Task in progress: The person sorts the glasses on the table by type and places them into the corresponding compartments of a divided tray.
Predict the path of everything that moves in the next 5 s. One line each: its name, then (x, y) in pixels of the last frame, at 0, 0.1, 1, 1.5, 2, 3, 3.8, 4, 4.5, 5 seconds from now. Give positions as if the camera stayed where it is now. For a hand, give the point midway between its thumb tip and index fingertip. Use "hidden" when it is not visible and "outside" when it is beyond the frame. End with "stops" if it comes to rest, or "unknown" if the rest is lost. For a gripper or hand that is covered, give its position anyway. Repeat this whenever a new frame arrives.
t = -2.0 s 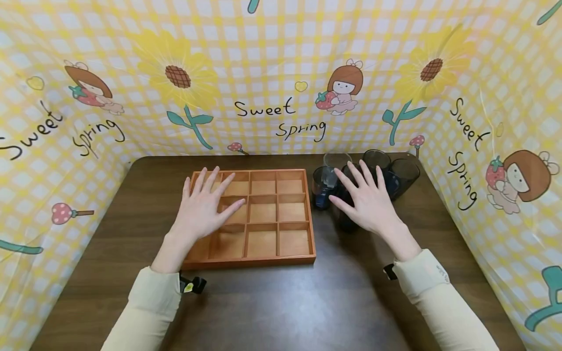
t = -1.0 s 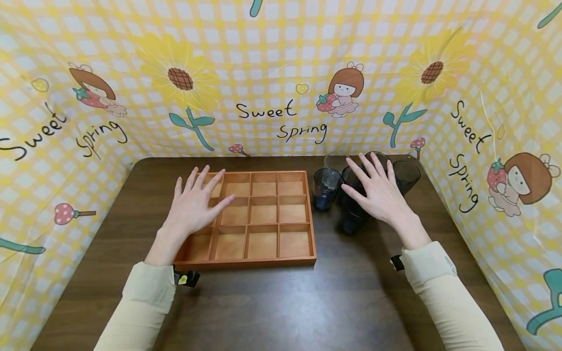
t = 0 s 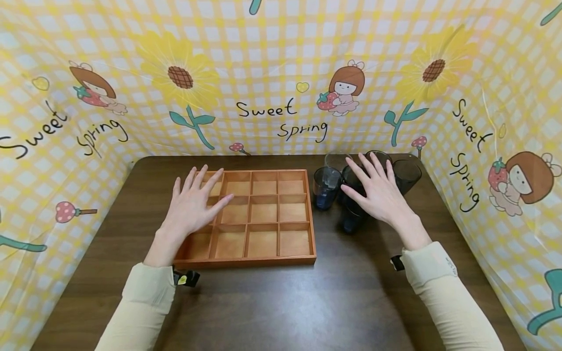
left hand: (220, 182) (219, 181) (217, 189) (207, 204) (199, 219) (199, 226) (198, 229) (197, 231) unknown

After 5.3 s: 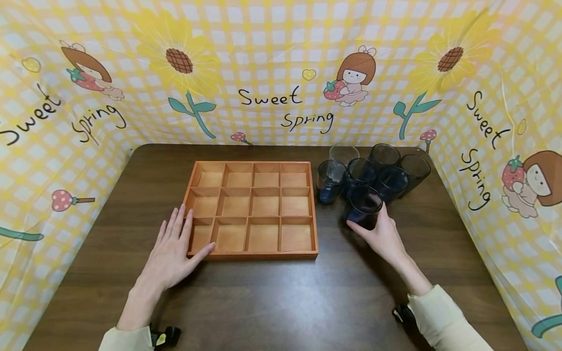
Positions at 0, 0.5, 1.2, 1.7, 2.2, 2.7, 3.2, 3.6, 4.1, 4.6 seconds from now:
smoky gray glass tumbler: (363, 207) (362, 206) (360, 208) (355, 209) (350, 207) (342, 206) (330, 201) (319, 195) (311, 189) (302, 183)
right hand: (349, 207) (348, 209) (348, 208) (344, 207) (339, 204) (331, 202) (319, 196) (308, 191) (301, 185) (293, 181)

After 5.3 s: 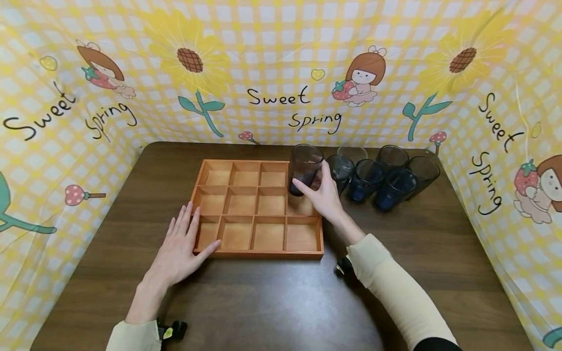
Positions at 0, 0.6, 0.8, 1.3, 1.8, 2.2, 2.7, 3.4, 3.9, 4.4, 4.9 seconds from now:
right hand: (293, 170) (292, 162) (292, 160) (291, 165) (291, 167) (291, 168) (290, 171) (296, 168) (299, 176) (313, 194) (342, 211)

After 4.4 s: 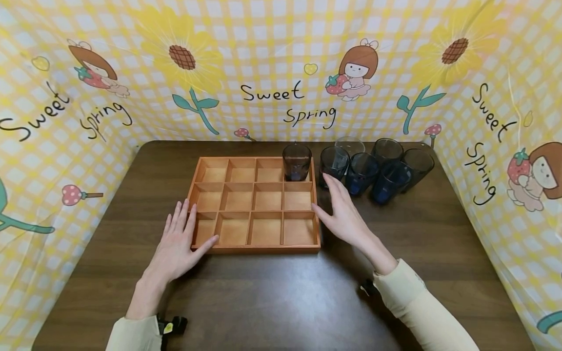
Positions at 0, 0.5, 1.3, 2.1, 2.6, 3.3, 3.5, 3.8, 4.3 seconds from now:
smoky gray glass tumbler: (416, 166) (416, 166) (416, 166) (417, 167) (417, 168) (423, 171) (426, 170) (431, 173) (437, 180)
right hand: (309, 189) (338, 204) (395, 197) (406, 174) (401, 173) (408, 173) (410, 174) (415, 173) (426, 180)

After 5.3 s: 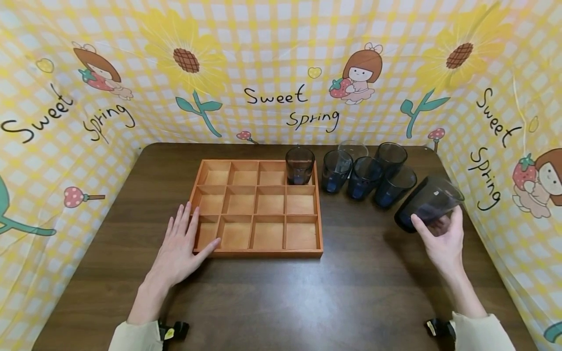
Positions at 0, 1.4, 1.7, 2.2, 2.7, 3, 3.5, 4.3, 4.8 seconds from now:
smoky gray glass tumbler: (428, 205) (332, 185) (320, 186) (310, 186) (304, 191) (304, 191) (303, 195) stops
right hand: (414, 205) (321, 184) (310, 181) (301, 186) (295, 194) (294, 196) (294, 199) (292, 197) (304, 194)

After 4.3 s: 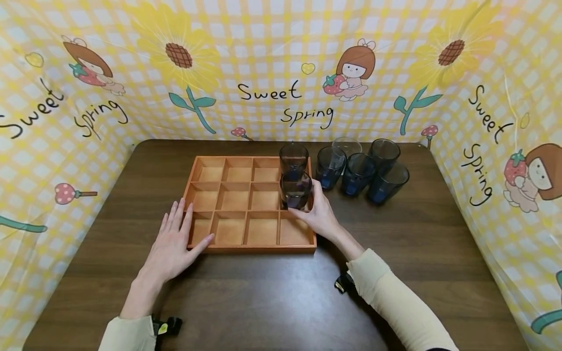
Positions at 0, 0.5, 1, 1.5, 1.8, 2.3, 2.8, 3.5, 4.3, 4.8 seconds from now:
right hand: (286, 194) (298, 190) (317, 191) (332, 197) (340, 201) (386, 188) (391, 183) (376, 182) stops

